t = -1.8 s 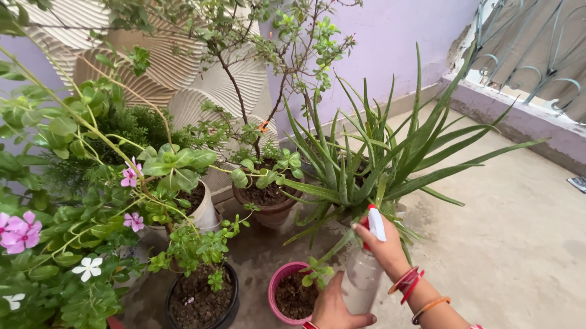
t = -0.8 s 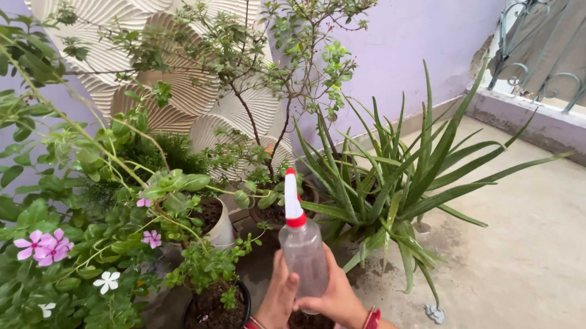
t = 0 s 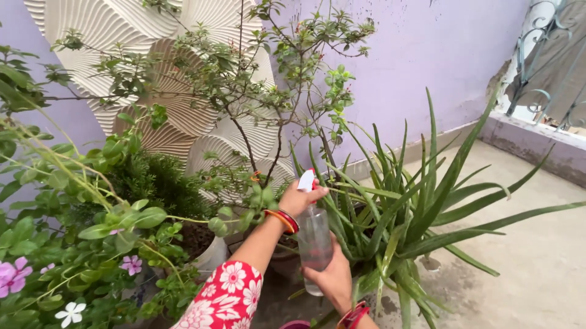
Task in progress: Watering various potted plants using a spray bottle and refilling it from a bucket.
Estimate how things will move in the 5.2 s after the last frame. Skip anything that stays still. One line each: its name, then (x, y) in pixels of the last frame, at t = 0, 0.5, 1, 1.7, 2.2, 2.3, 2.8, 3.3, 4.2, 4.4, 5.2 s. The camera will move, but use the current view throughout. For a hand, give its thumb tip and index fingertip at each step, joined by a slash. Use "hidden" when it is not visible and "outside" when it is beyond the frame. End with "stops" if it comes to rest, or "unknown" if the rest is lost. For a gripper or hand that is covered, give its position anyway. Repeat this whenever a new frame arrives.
clear spray bottle with red and white trigger head: (314, 234) (328, 193) (325, 173) (332, 167) (336, 165) (335, 165) (335, 167) (333, 168) (312, 176) (315, 174) (318, 168)
left hand: (323, 189)/(317, 186) (333, 135)/(328, 155) (332, 119)/(323, 131) (340, 124)/(332, 126) (339, 124)/(334, 127) (333, 122)/(329, 127) (339, 122)/(332, 131) (335, 124)/(330, 131) (300, 132)/(298, 138) (308, 131)/(305, 138) (316, 123)/(307, 128)
right hand: (302, 270)/(325, 230) (321, 233)/(350, 215) (327, 206)/(333, 199) (336, 195)/(340, 191) (342, 192)/(342, 190) (343, 190)/(341, 187) (344, 191)/(338, 187) (346, 190)/(338, 186) (340, 191)/(327, 186) (341, 191)/(326, 185) (344, 189)/(329, 181)

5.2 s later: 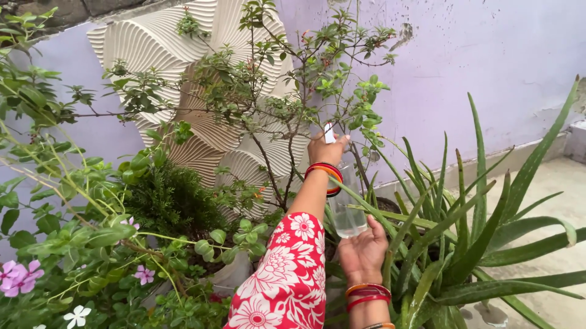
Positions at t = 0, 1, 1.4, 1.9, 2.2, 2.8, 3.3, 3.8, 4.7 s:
clear spray bottle with red and white trigger head: (344, 187) (349, 183) (349, 182) (351, 180) (350, 181) (347, 176) (352, 180) (354, 189) (359, 188)
left hand: (346, 136)/(336, 141) (355, 132)/(344, 134) (350, 132)/(343, 134) (353, 132)/(346, 135) (352, 131)/(347, 134) (343, 124)/(339, 132) (356, 130)/(352, 136) (368, 143)/(360, 150) (370, 142)/(366, 150)

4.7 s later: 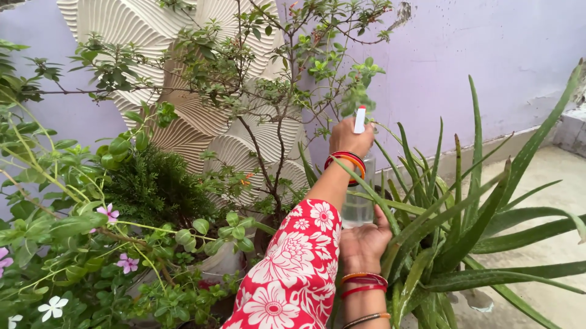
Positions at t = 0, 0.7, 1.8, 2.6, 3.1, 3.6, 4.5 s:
clear spray bottle with red and white trigger head: (359, 175) (352, 202) (349, 197) (345, 180) (345, 172) (347, 166) (349, 162)
left hand: (373, 126)/(368, 135) (368, 158)/(362, 160) (359, 155)/(351, 158) (337, 127)/(333, 133) (331, 116)/(331, 122) (339, 110)/(338, 116) (352, 115)/(347, 113)
right hand: (378, 206)/(362, 193) (365, 219)/(353, 217) (364, 214)/(354, 214) (379, 203)/(355, 195) (381, 198)/(358, 186) stops

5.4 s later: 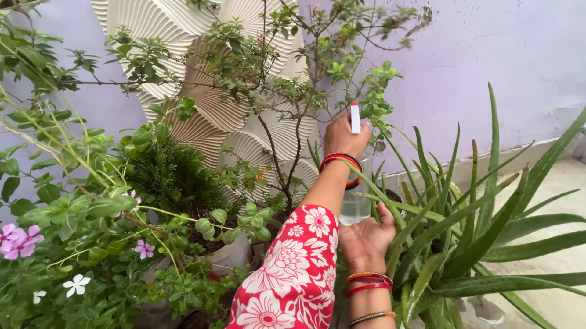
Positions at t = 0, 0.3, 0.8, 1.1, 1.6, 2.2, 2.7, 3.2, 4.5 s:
clear spray bottle with red and white trigger head: (355, 174) (353, 181) (349, 185) (345, 190) (358, 203) (329, 204) (364, 239) (365, 240) (362, 244)
left hand: (364, 124)/(358, 122) (362, 137)/(357, 136) (347, 139)/(345, 142) (342, 139)/(338, 144) (390, 170)/(366, 150) (350, 222)/(322, 179) (384, 267)/(352, 212) (380, 290)/(348, 246) (373, 294)/(339, 250)
right hand: (382, 202)/(351, 192) (378, 204)/(352, 196) (380, 206)/(352, 197) (381, 205)/(353, 200) (339, 228)/(352, 221) (355, 213)/(359, 189) (356, 194)/(359, 192) (351, 193)/(361, 195) (351, 192)/(361, 197)

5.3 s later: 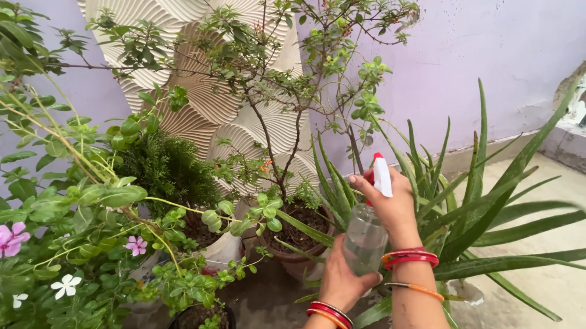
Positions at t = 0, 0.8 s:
right hand: (354, 178)/(368, 182) (368, 178)/(374, 183)

